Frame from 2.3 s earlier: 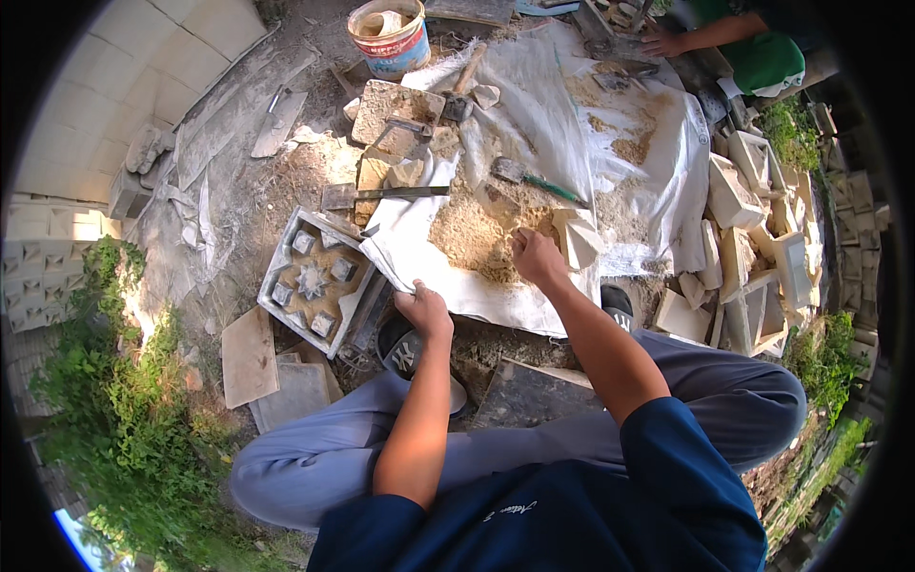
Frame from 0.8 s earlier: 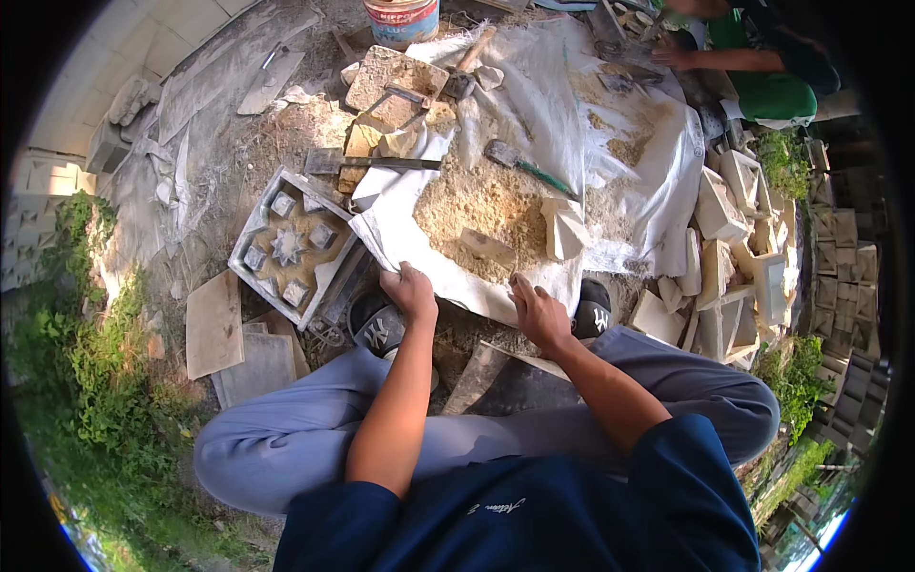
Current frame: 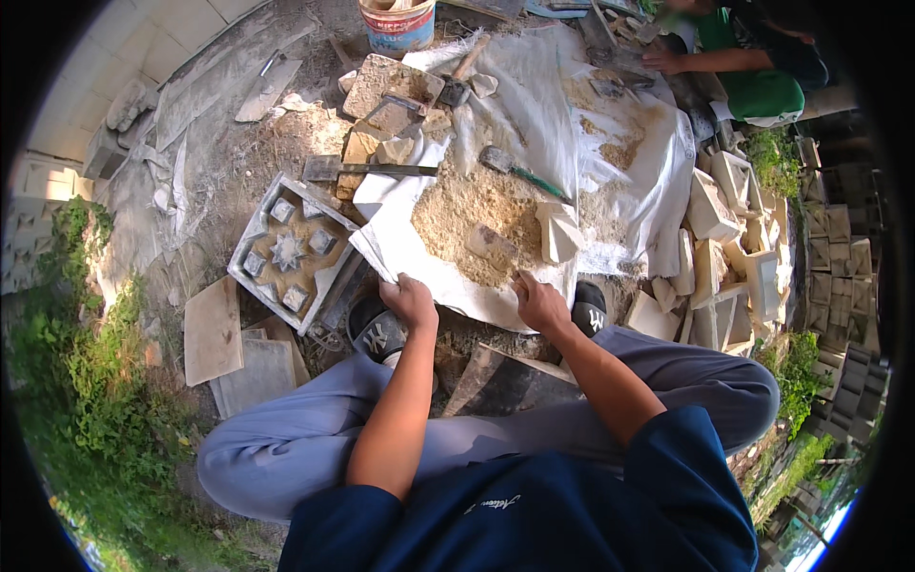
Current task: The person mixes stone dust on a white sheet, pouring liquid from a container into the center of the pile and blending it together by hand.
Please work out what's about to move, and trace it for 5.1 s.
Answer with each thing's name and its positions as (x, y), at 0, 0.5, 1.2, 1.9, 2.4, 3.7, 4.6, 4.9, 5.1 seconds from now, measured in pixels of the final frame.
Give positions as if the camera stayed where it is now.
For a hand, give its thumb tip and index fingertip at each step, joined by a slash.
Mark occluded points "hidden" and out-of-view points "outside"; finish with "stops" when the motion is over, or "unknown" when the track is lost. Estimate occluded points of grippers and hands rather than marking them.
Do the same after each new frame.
metal trowel: (496, 247) (482, 220) (484, 234) (480, 146) (458, 143) (473, 207) (472, 209) (465, 205) (463, 210)
left hand: (401, 272)/(397, 257) (399, 277)/(394, 263) (400, 263)/(395, 259) (380, 249)/(366, 245) (374, 255)/(376, 259) (374, 250)/(378, 249) (396, 265)/(393, 262) stops
right hand: (518, 281)/(520, 270) (495, 245)/(501, 248) (480, 249)/(492, 258) (512, 175)/(517, 164) (490, 175)/(492, 170) (494, 240)/(499, 238) (489, 254)/(491, 233) stops

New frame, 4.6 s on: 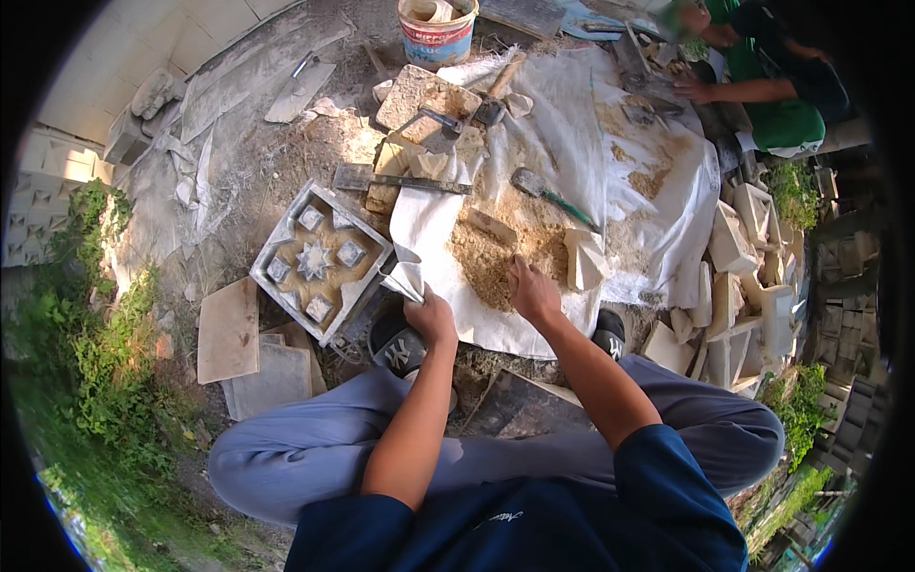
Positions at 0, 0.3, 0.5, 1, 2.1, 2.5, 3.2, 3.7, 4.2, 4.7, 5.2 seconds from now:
metal trowel: (497, 232) (491, 227) (489, 232) (502, 248) (520, 246) (526, 206) (501, 262) (510, 280) (496, 251) (507, 265) (554, 271)
left hand: (420, 284)/(416, 280) (419, 282)/(414, 278) (418, 281)/(414, 277) (416, 281)/(412, 277) (423, 284)/(422, 283) (431, 286)/(425, 288) (434, 297)/(437, 309) (433, 302)/(437, 318) (437, 293)/(436, 293) (436, 295)/(433, 297) (426, 280)/(423, 283)
right hand: (512, 278)/(515, 257) (510, 275)/(512, 255) (511, 279)/(511, 259) (523, 299)/(530, 279) (516, 282)/(520, 280) (538, 247)/(543, 238) (529, 292)/(530, 289) (538, 295)/(541, 298) (519, 269)/(529, 284) (522, 291)/(531, 292) (540, 307)/(548, 308)

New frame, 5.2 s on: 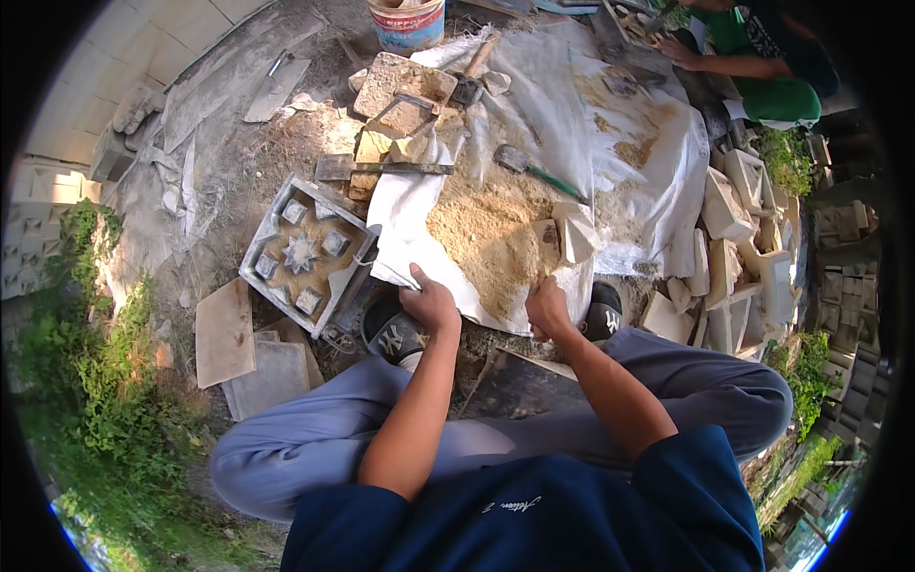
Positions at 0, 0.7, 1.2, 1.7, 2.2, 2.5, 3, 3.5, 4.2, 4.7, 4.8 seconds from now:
metal trowel: (546, 246) (510, 233) (554, 237) (569, 231) (502, 267) (515, 176) (479, 223) (539, 224) (481, 218) (488, 240) (491, 218)
left hand: (415, 263)/(413, 266) (423, 257)/(413, 242) (433, 282)/(429, 283) (423, 284)/(428, 293) (413, 277)/(415, 281) (406, 281)/(408, 282) (404, 280)/(408, 280) (401, 287)/(406, 290) (397, 277)/(401, 285) (398, 281)/(405, 288) (406, 275)/(410, 280)
right hand: (535, 283)/(543, 284) (512, 246)/(518, 244) (543, 278)/(553, 267) (559, 268)/(568, 265) (508, 274)/(511, 270) (527, 213)/(533, 206) (500, 270)/(503, 261) (537, 254)/(539, 254) (495, 243)/(500, 244) (517, 264)/(522, 261) (521, 247)/(525, 243)

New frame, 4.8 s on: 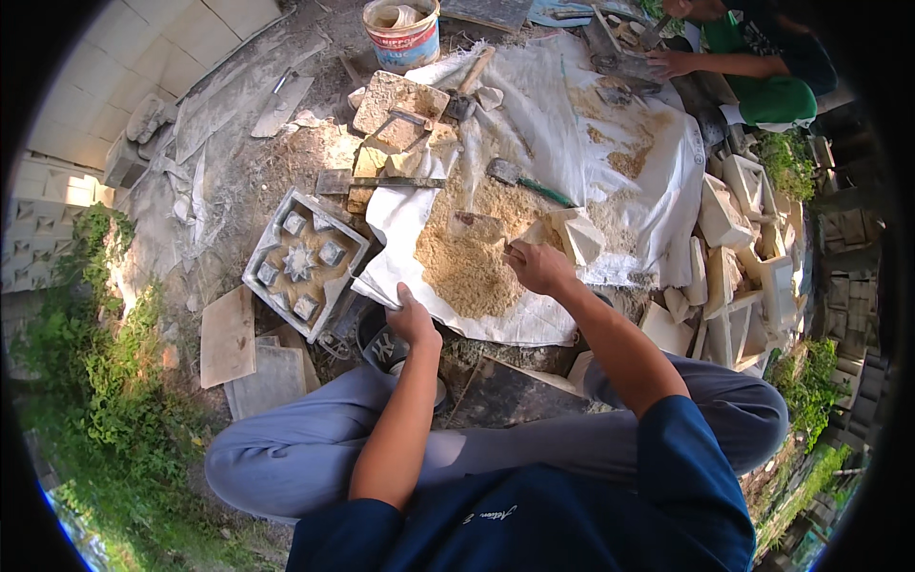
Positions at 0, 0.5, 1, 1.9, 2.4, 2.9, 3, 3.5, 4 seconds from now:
metal trowel: (485, 230) (490, 290) (531, 234) (526, 227) stops
pile of tan stone dust: (469, 259) (475, 242) (479, 247) (487, 251) (493, 249) stops
left hand: (402, 285)/(406, 290) (412, 283)/(419, 297) (402, 285)/(373, 290) (460, 236)/(451, 222) (456, 211)/(446, 213) (445, 212)/(440, 207) (448, 216)/(443, 208) (426, 198)/(463, 206) (431, 216)/(445, 220)
right hand: (514, 258)/(519, 255) (497, 282)/(501, 285) (541, 270)/(543, 265) (538, 260)/(536, 267) stops

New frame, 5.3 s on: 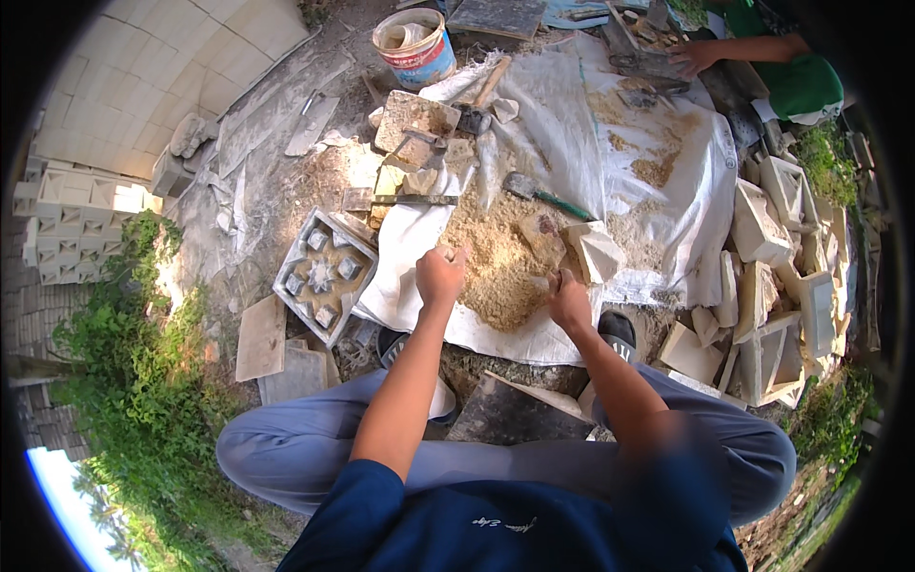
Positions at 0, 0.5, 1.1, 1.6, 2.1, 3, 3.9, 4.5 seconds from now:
metal trowel: (543, 240) (503, 270) (499, 265) (523, 291) (507, 233) (498, 288) (473, 275) (498, 248)
white woven sheet: (483, 267) (483, 267) (483, 267) (486, 272) (492, 248) (490, 259) (494, 268) (491, 268)
pile of tan stone dust: (500, 265) (492, 257) (484, 260) (495, 262) (489, 256) (487, 250) (491, 255) (482, 259)
left hand: (461, 251)/(456, 253) (444, 272)/(440, 277) (400, 277)/(395, 282) (420, 296)/(374, 311) (447, 295)/(453, 295) (420, 297)/(420, 298) (399, 293)/(403, 294) (401, 286)/(407, 288)
right hand: (555, 277)/(559, 274) (503, 284)/(506, 279) (505, 288)/(508, 278) (509, 332)/(510, 329) (525, 268)/(530, 265) (497, 297)/(501, 300) (500, 287)/(505, 295) (525, 280)/(522, 263)

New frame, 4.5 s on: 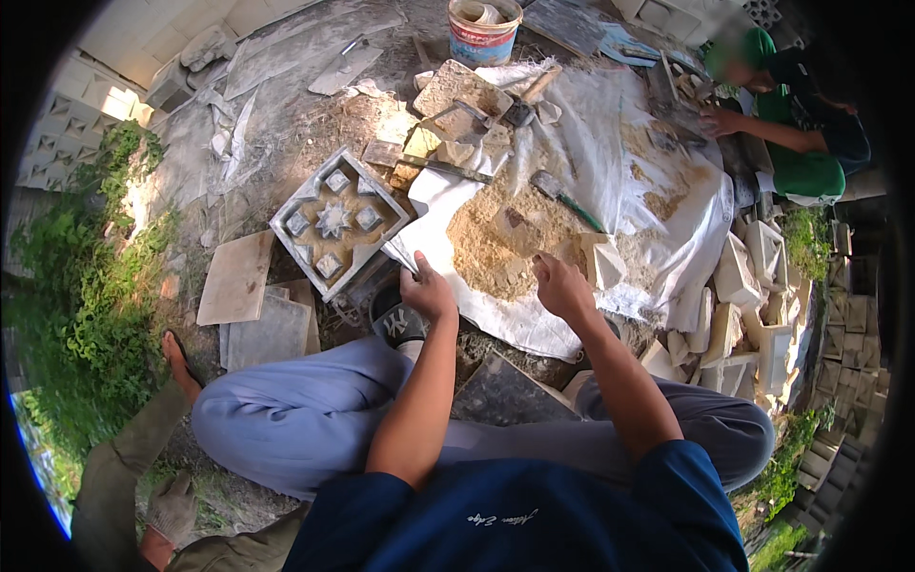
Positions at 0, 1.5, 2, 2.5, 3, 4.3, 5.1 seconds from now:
metal trowel: (520, 236) (516, 267) (549, 216) (523, 262) (521, 197) (556, 235) (554, 234)
left hand: (419, 251)/(420, 255) (422, 249)/(423, 252) (425, 263)/(426, 278) (421, 265)/(421, 269) (423, 257)/(418, 264) (520, 276)/(503, 243) (475, 234)/(475, 212)
right hand: (541, 271)/(538, 256) (537, 279)/(535, 278) (562, 268)/(568, 241) (527, 283)/(528, 264) (538, 235)/(541, 219) (560, 287)/(567, 265) (556, 285)/(566, 259)

